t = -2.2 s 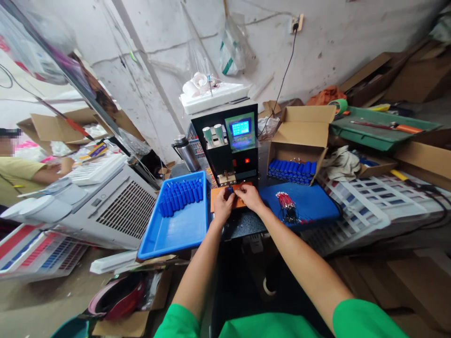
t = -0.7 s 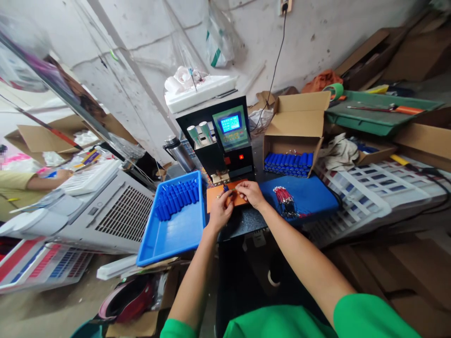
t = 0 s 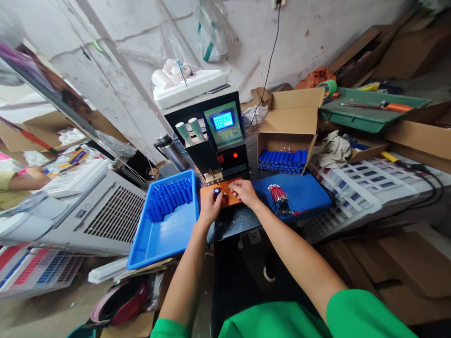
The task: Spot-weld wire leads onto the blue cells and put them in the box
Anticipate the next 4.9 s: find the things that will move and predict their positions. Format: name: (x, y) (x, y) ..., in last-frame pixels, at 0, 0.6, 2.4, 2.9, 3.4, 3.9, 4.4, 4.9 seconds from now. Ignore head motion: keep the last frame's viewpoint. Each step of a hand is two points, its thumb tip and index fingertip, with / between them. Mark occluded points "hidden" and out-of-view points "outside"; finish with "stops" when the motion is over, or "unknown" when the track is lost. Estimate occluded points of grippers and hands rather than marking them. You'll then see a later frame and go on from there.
blue cell with wire lead: (217, 192) (219, 191) (219, 190) (219, 189) (219, 190) (220, 192) (224, 190) (229, 190)

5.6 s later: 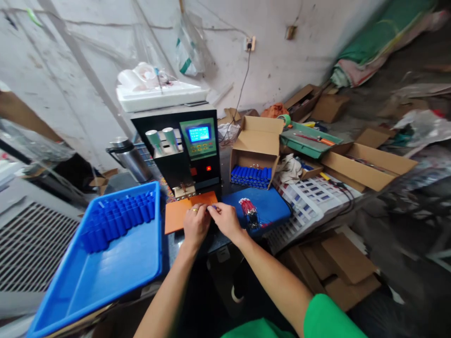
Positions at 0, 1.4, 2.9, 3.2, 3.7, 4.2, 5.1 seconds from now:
blue cell with wire lead: (214, 207) (257, 169) hidden hidden hidden hidden hidden
red and black wire lead: hidden hidden (254, 189) (253, 190) (227, 204) (202, 225) (199, 218)
left hand: (208, 210)/(209, 207) (213, 210)/(213, 207) (214, 210)/(213, 209) (213, 209)/(212, 206) (226, 213)/(227, 213) (204, 227)/(203, 235) (146, 225)/(145, 221)
right hand: (209, 207)/(209, 210) (262, 176)/(257, 170) (253, 179)/(258, 180) (254, 177)/(259, 179) (229, 193)/(233, 195) (202, 225)/(207, 224) (199, 214)/(203, 215)

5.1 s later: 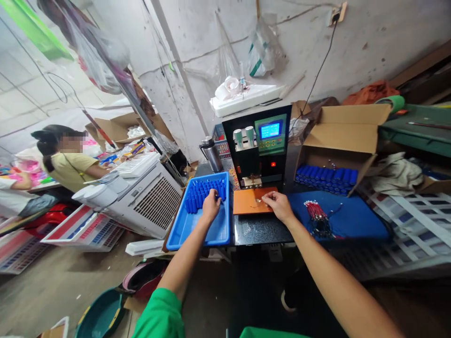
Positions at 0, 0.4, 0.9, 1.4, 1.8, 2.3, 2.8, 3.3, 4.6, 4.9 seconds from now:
blue cylindrical cell: (216, 195) (248, 192) (253, 191) (252, 191) (253, 191) stops
red and black wire lead: (260, 200) (262, 197) (264, 194) (261, 190) (258, 188) (257, 187) (258, 187) (258, 189) (259, 199) (259, 199)
left hand: (219, 197)/(218, 194) (253, 193)/(250, 188) (260, 193)/(258, 190) (257, 193)/(257, 192) (257, 193)/(258, 190) (256, 193)/(257, 190) (256, 193)/(257, 190) (257, 193)/(257, 189) (257, 201)/(257, 204) (257, 200)/(257, 203)
right hand: (261, 196)/(264, 199) (268, 194)/(270, 197) (267, 191)/(269, 194) (263, 187)/(265, 191) (258, 185)/(258, 188) (257, 185)/(258, 189) (257, 185)/(258, 189) (259, 188)/(260, 190) (258, 199)/(260, 199) (258, 198)/(260, 200)

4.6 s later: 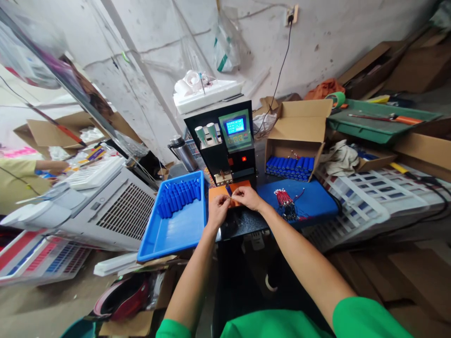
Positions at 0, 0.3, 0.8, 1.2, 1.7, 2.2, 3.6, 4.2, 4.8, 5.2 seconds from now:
blue cylindrical cell: (229, 191) (229, 190) (230, 195) (228, 190) (229, 193) (227, 190) (227, 190) (228, 189) (228, 190) (239, 188)
red and black wire lead: (232, 197) (232, 197) (238, 192) (236, 189) (237, 189) (235, 190) (230, 187) (231, 186) (232, 188) (245, 186)
left hand: (230, 199)/(231, 202) (230, 199)/(231, 201) (235, 203)/(235, 190) (231, 192)/(230, 187) (232, 195)/(232, 192) (231, 191)/(231, 191) (229, 193)/(230, 190) (229, 193)/(230, 190) stops
right hand: (231, 197)/(233, 197) (231, 196)/(234, 198) (239, 188)/(240, 191) (238, 185)/(242, 190) (238, 185)/(241, 190) (238, 185)/(240, 189) (230, 185)/(231, 188) (229, 185)/(230, 187) (231, 189)/(232, 191) (241, 185)/(240, 192)

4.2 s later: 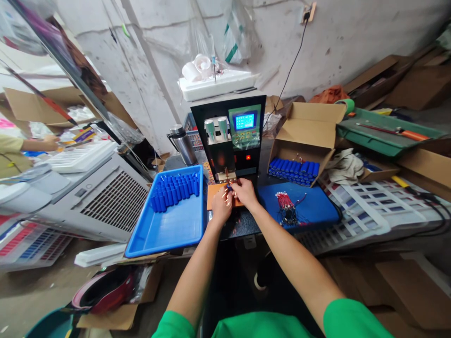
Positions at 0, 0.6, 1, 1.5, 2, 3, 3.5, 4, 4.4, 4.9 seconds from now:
blue cylindrical cell: (229, 187) (229, 188) (241, 188) (295, 160) (297, 161) hidden hidden hidden hidden hidden
red and black wire lead: (233, 185) (234, 187) (249, 185) (296, 152) (297, 153) hidden hidden hidden hidden hidden
red and black wire lead: hidden hidden hidden hidden hidden (297, 190) (287, 180) (251, 195) (233, 206) (231, 195)
left hand: (230, 191)/(231, 189) (233, 192)/(233, 189) (236, 193)/(234, 186) (236, 193)/(235, 190) (237, 194)/(236, 191) (239, 192)/(237, 189) (262, 202)/(259, 196) (248, 203)/(248, 202) (235, 211)/(237, 212) (193, 199)/(194, 183)
right hand: (231, 184)/(232, 186) (233, 188)/(233, 190) (244, 185)/(242, 192) (296, 162)/(296, 158) (297, 164)/(299, 163) (304, 180)/(304, 185) (291, 167)/(289, 175) (253, 185)/(254, 191) (233, 206)/(236, 209) (231, 197)/(234, 200)

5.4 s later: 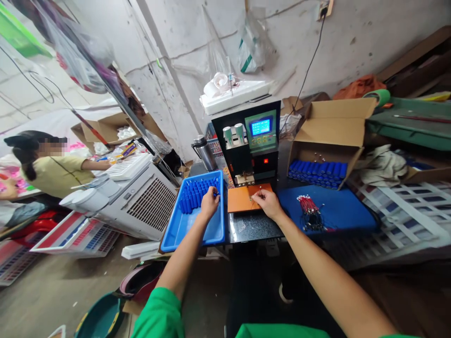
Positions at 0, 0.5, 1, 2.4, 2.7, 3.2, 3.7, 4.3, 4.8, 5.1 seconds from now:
blue cylindrical cell: (215, 193) (245, 190) (246, 190) (246, 188) (247, 188) (247, 188) (248, 190) stops
red and black wire lead: (253, 194) (257, 192) (256, 190) (251, 184) (251, 184) (251, 184) (253, 188) (255, 189) (258, 192) (253, 195)
left hand: (218, 195)/(217, 190) (249, 191)/(246, 186) (252, 191)/(252, 188) (251, 190)/(252, 186) (251, 190)/(252, 187) (252, 191)/(252, 187) (253, 191)/(252, 187) (246, 194)/(245, 192) (251, 200)/(252, 202) (252, 197)/(253, 198)
right hand: (253, 195)/(255, 199) (261, 188)/(262, 191) (260, 186)/(260, 190) (251, 182)/(250, 186) (251, 183)/(250, 185) (251, 183)/(251, 186) (254, 189)/(256, 193) (256, 188)/(260, 194) (258, 186)/(261, 193) (253, 194)/(255, 196)

